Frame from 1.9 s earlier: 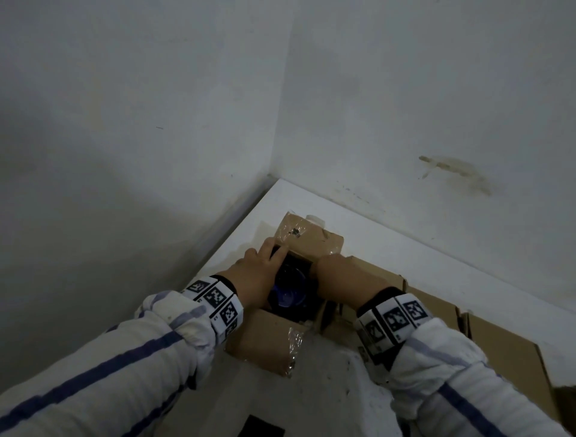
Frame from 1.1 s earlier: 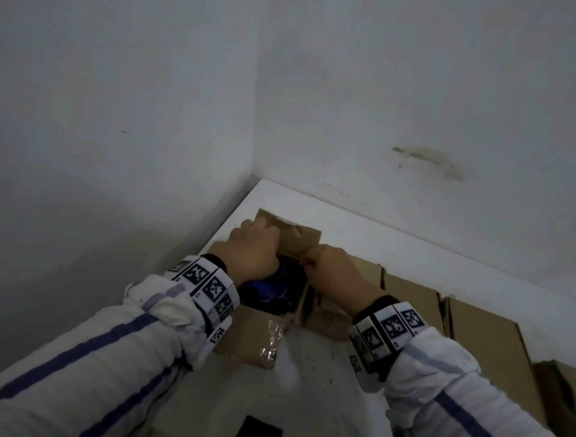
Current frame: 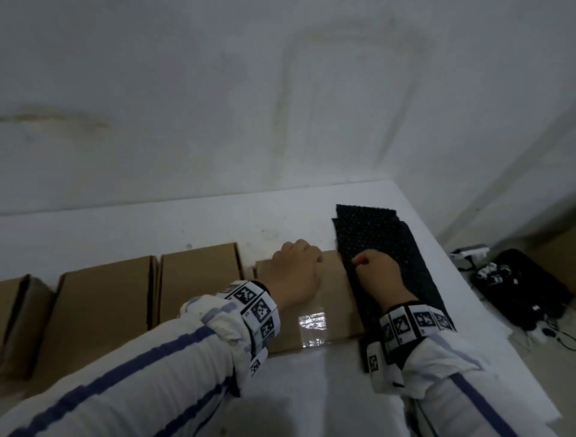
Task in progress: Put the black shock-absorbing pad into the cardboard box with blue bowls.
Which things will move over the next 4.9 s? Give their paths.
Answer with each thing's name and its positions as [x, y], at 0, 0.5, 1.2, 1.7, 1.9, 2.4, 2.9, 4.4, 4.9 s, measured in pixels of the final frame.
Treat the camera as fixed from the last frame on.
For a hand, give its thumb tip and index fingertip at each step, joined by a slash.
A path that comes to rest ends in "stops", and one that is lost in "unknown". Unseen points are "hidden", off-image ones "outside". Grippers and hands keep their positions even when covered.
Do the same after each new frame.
black bubble-textured pad: [383, 275] [383, 274] [257, 247] [48, 298] outside outside outside outside outside
left hand: [312, 270]/[321, 256] [324, 275]/[327, 267] [227, 228]/[235, 224] outside outside outside outside outside outside
right hand: [362, 266]/[353, 262] [359, 282]/[358, 284] [290, 245]/[301, 236] [115, 250]/[98, 223] outside outside outside outside outside

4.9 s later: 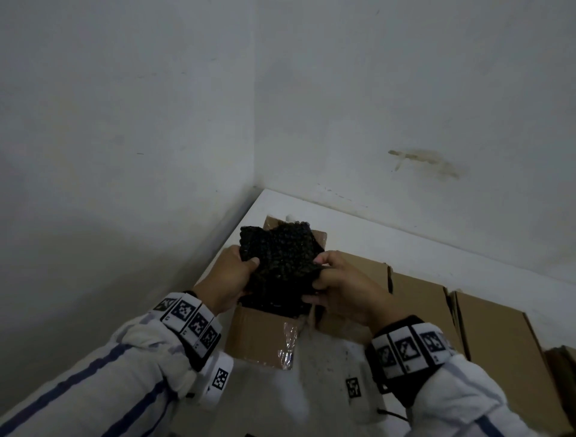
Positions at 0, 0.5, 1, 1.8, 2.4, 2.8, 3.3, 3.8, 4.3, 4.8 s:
black bubble-textured pad: [281, 267] [282, 277] [280, 278] [278, 281] [277, 285] [286, 281] stops
left hand: [257, 255]/[263, 251] [272, 273]/[264, 252] [260, 305]/[277, 273] [264, 295]/[274, 262] [267, 273]/[275, 262] [281, 272]/[288, 268] [492, 316]/[500, 319] outside outside outside
right hand: [307, 283]/[316, 267] [307, 279]/[299, 265] [296, 286]/[305, 276] [290, 301]/[295, 273] [291, 294]/[291, 274] [327, 269]/[317, 260] [521, 318]/[503, 311] outside outside outside

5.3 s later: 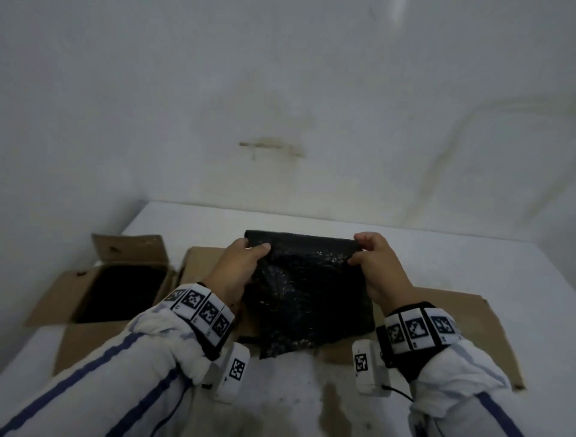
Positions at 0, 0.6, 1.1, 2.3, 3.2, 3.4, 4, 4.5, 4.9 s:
black smooth-backed bubble pad: [308, 288] [185, 293] [159, 270] [30, 315] [66, 298] [56, 294] [61, 288] [44, 288] [38, 287]
left hand: [272, 245]/[272, 244] [187, 243]/[197, 242] [159, 247]/[162, 233] [53, 264]/[65, 260] [100, 285]/[103, 272] [99, 298]/[118, 274] [107, 298]/[125, 269] [107, 288]/[124, 270] [101, 288]/[124, 271]
right hand: [352, 261]/[352, 238] [214, 274]/[230, 253] [193, 237]/[189, 236] [131, 291]/[121, 259] [155, 270]/[161, 264] [148, 266]/[145, 261] [140, 289]/[147, 273] [131, 295]/[134, 273] [136, 302]/[136, 276]

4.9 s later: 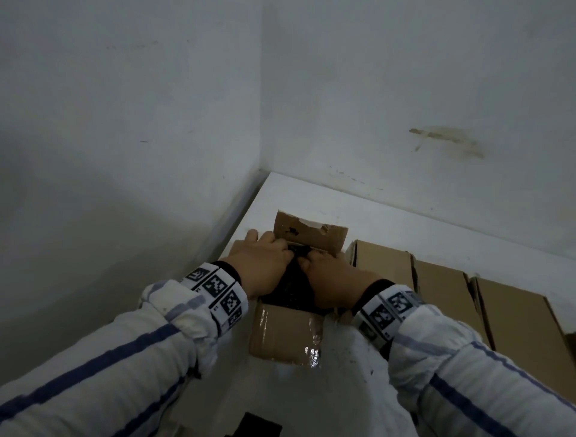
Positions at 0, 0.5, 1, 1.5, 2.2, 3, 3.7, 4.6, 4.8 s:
small cardboard box with taped flaps: [295, 287] [295, 287] [295, 287] [295, 287] [292, 287] [298, 288] [272, 281] [276, 279] [277, 279]
black smooth-backed bubble pad: [295, 281] [298, 285] [294, 281] [287, 280] [282, 288] [306, 300] [306, 300] hidden hidden
left hand: [273, 269]/[288, 253] [274, 274]/[289, 253] [278, 284]/[291, 246] [267, 270]/[281, 247] [238, 248]/[241, 250] [283, 272]/[292, 246] [253, 267]/[263, 239] [253, 299]/[261, 264] [264, 275]/[263, 267]
right hand: [310, 291]/[300, 261] [322, 277]/[320, 277] [309, 285]/[309, 265] [294, 289]/[296, 256] [299, 295]/[288, 249] [347, 268]/[341, 256] [323, 247]/[318, 237] [303, 259]/[295, 257] [303, 243]/[303, 256]

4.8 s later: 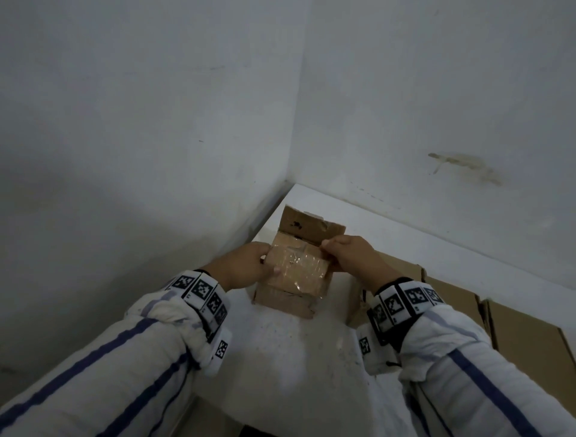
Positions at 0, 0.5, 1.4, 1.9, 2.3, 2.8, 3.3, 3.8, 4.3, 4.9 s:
small cardboard box with taped flaps: [295, 272] [312, 273] [315, 273] [320, 275] [321, 275] [321, 274] [310, 269] stops
left hand: [284, 268]/[283, 262] [302, 268]/[300, 234] [306, 268]/[306, 229] [318, 254]/[313, 232] [321, 261]/[311, 234] [315, 261]/[309, 235] [377, 278]/[384, 251] [457, 348]/[467, 352] [443, 395]/[445, 395] [435, 390]/[438, 397]
right hand: [322, 243]/[320, 256] [328, 218]/[328, 217] [311, 257]/[318, 259] [320, 259]/[328, 246] [322, 261]/[329, 245] [330, 262]/[329, 243] [414, 276]/[400, 265] [481, 360]/[462, 348] [474, 385]/[450, 359] [451, 383]/[450, 363]

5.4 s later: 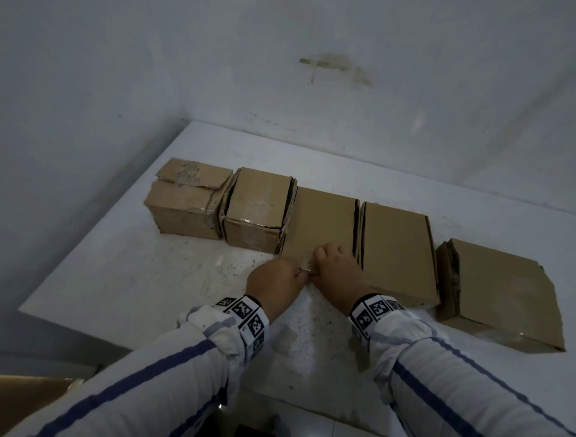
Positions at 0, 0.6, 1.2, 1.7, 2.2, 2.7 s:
left hand: [303, 269]/[294, 277] [301, 265]/[305, 258] [298, 263]/[302, 260] stops
right hand: [310, 270]/[316, 257] [322, 288]/[322, 275] [322, 269]/[317, 259] stops

